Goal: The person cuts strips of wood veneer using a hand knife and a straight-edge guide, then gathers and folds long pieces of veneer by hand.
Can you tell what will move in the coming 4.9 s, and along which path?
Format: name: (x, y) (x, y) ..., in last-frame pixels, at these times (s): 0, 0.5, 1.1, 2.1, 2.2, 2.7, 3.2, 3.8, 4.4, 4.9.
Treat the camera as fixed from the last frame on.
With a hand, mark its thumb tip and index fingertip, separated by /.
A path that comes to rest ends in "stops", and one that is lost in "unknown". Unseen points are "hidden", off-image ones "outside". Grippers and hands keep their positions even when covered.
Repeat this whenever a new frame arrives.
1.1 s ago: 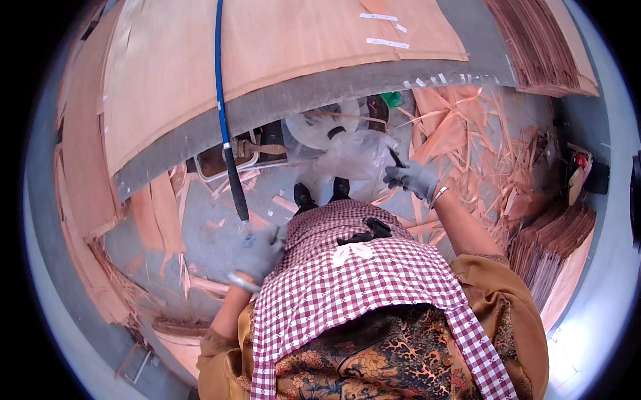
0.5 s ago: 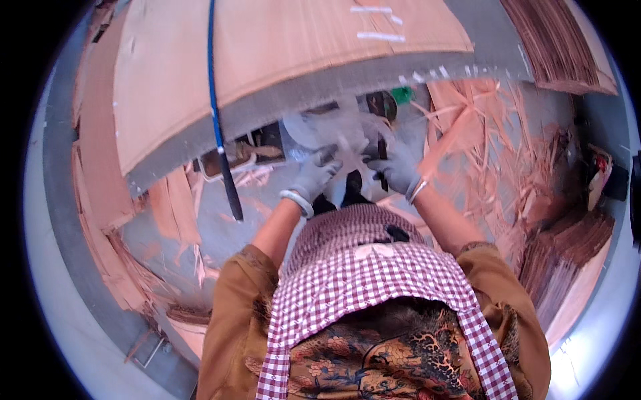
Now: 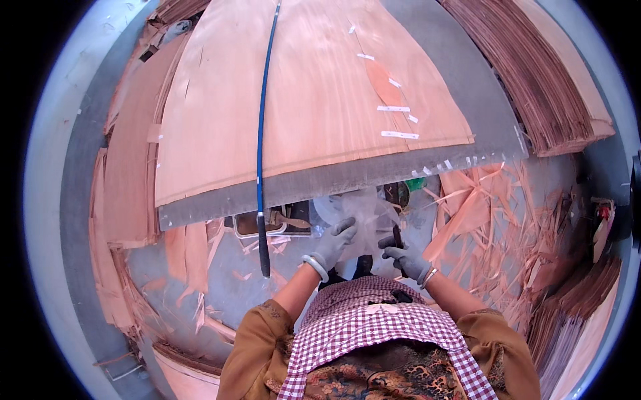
dark hand knife: (398, 243) (394, 249) (511, 117) (297, 223) (303, 227) (296, 224) (306, 224) (326, 223) (398, 80) (381, 91)
long white paper tape strip: hidden (375, 237) (421, 171) hidden hidden hidden (251, 268) (313, 247) (382, 177) (381, 184)
left hand: (355, 228)/(355, 220) (350, 227)/(349, 216) (385, 206)/(383, 197) (303, 272)/(303, 267) (287, 265)/(288, 263) (270, 208)/(269, 198) (222, 314)/(221, 315) (306, 267)/(308, 264) (346, 112)/(348, 99) (371, 107)/(371, 92)
right hand: (384, 251)/(380, 243) (383, 252)/(381, 254) (505, 137)/(491, 143) (311, 231)/(301, 227) (304, 233)/(297, 229) (292, 241)/(293, 231) (303, 231)/(306, 229) (326, 238)/(316, 236) (388, 92)/(387, 93) (382, 104)/(383, 99)

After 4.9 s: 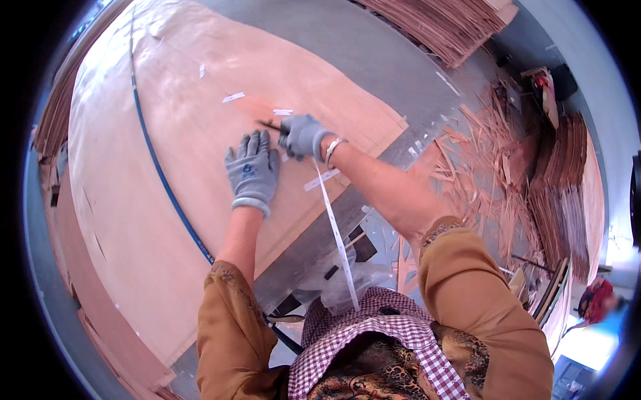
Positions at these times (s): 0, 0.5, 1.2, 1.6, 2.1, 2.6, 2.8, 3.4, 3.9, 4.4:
dark hand knife: (274, 127) (484, 140) (412, 158) (401, 188) (289, 306) (293, 250) (287, 242) (288, 237) (289, 224) (292, 231)
long blue pole with black handle: (158, 168) (158, 168) (158, 168) (158, 168) (161, 179) (179, 149) (173, 146) (176, 152) (174, 152) (162, 159)
long white paper tape strip: (335, 230) (460, 185) (412, 210) (383, 223) (347, 279) (367, 255) (368, 243) (356, 244) (364, 232) (369, 237)
large taped veneer sheet: (195, 145) (195, 145) (195, 145) (195, 145) (149, 153) (149, 161) (142, 165) (145, 160) (133, 172) (130, 188)
left hand: (274, 153)/(264, 134) (266, 168)/(274, 141) (384, 379)/(391, 354) (195, 337)/(197, 335) (182, 314)/(190, 316) (187, 311)/(193, 309) (186, 313)/(192, 312) (185, 314)/(189, 314) (186, 314)/(191, 312) (195, 317)/(201, 314)
right hand: (284, 143)/(281, 134) (475, 149)/(472, 141) (405, 152)/(400, 152) (395, 186)/(390, 190) (284, 316)/(272, 309) (288, 265)/(280, 244) (285, 260)/(276, 236) (282, 255)/(276, 237) (285, 242)/(277, 227) (286, 247)/(281, 235)

